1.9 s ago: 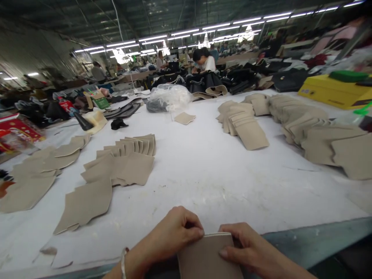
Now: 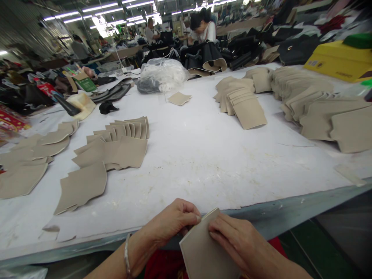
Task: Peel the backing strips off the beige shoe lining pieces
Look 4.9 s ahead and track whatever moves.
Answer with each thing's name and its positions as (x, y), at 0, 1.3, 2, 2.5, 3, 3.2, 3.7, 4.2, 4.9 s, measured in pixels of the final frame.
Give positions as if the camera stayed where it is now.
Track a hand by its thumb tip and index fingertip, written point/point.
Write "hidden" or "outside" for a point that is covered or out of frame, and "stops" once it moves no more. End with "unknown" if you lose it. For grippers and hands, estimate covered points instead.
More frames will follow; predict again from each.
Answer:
beige shoe lining piece: (207, 252) (212, 269) outside (197, 278) (198, 272) (200, 272) (210, 277) outside outside
left hand: (202, 222)/(200, 227) (204, 231)/(201, 237) (204, 245)/(207, 252) (189, 259)/(190, 272) (182, 255)/(193, 265) (193, 255)/(197, 265) (203, 254)/(200, 268) (209, 262)/(209, 274) (213, 263)/(214, 273)
right hand: (214, 232)/(211, 241) (215, 235)/(216, 243) (224, 269)/outside (217, 252)/(215, 266) (212, 248)/(215, 263) (213, 247)/(214, 261) (217, 249)/(218, 262) (223, 263)/(228, 269) (231, 267)/(241, 278)

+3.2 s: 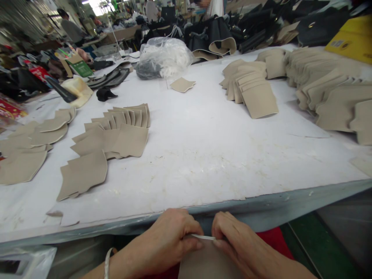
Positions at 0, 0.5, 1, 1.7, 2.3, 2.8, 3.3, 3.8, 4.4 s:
beige shoe lining piece: (205, 261) (214, 266) (223, 271) (226, 273) (226, 272) (220, 257) (211, 263) (214, 261) (217, 263)
left hand: (197, 244)/(201, 253) (206, 242)/(202, 255) (212, 250)/(212, 261) (216, 252)/(217, 260) (218, 250)/(219, 261) (201, 241)/(209, 238) (203, 243)/(208, 248) (208, 243)/(208, 244) (212, 239)/(206, 252)
right hand: (218, 237)/(219, 250) (221, 239)/(222, 251) (227, 252)/(233, 258) (235, 256)/(245, 267) (236, 257)/(228, 256) (233, 244)/(232, 255) (215, 243)/(215, 251) (213, 238)/(216, 250) (218, 237)/(228, 261)

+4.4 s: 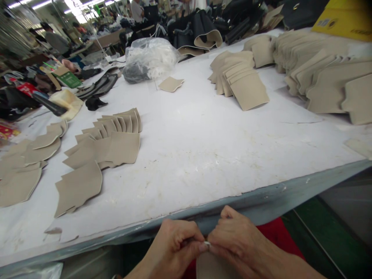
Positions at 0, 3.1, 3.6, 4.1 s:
beige shoe lining piece: (213, 266) hidden hidden (258, 101)
beige shoe lining piece: hidden (94, 194) (155, 219) (211, 243)
left hand: (206, 241)/(202, 255) (85, 192)/(99, 179) unknown

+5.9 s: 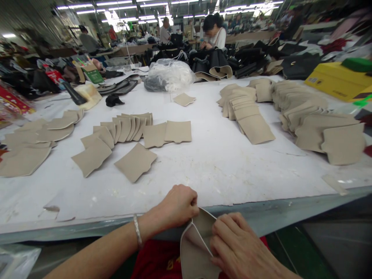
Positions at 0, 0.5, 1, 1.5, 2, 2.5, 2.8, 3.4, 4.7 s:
beige shoe lining piece: (199, 248) (207, 260) (209, 272) (209, 268) (211, 270) (214, 271) (220, 272) (224, 267) (225, 264)
left hand: (195, 215)/(198, 221) (212, 227)/(204, 231) (197, 253)/(198, 261) (196, 250)/(200, 258) (206, 251)/(210, 257) (217, 247)/(219, 254) (218, 245)/(219, 258) (216, 241)/(218, 253) (215, 242)/(220, 242)
right hand: (211, 246)/(218, 256) (221, 240)/(223, 253) (220, 248)/(221, 258) (217, 243)/(220, 253) (219, 241)/(222, 253) (222, 242)/(221, 252) (229, 251)/(225, 244) (230, 248)/(234, 252) (237, 257)/(229, 234)

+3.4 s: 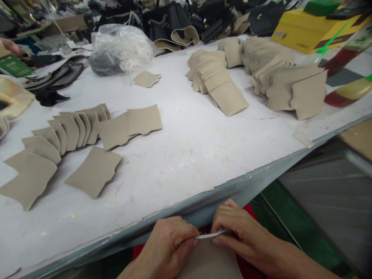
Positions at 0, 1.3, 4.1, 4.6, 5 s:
beige shoe lining piece: (209, 260) (211, 256) (233, 102) stops
beige shoe lining piece: (94, 171) (94, 171) (187, 199) (189, 223) (195, 240)
left hand: (197, 239)/(200, 250) (196, 239)/(203, 236) (157, 197)/(158, 180) (162, 227)/(163, 235) (177, 243)/(181, 247)
right hand: (213, 239)/(218, 242) (221, 246)/(211, 224) (194, 189)/(193, 182) unknown

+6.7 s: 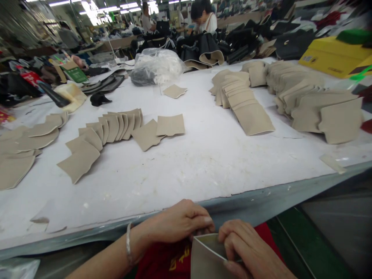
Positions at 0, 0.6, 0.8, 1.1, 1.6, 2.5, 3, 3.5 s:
beige shoe lining piece: (208, 260) (211, 261) (212, 262) (214, 262) (227, 264) (236, 268) (234, 269) (221, 263)
left hand: (212, 227)/(211, 242) (199, 242)/(204, 253) (200, 241)/(205, 255) (203, 240)/(212, 254) (217, 240)/(217, 256) (228, 245)/(224, 258) (225, 246)/(222, 260) (201, 241)/(205, 250)
right hand: (225, 253)/(234, 265) (222, 238)/(225, 252) (223, 238)/(225, 251) (223, 238)/(225, 252) (231, 244)/(231, 248) (237, 246)/(242, 252) (238, 247)/(245, 254) (241, 246)/(246, 259)

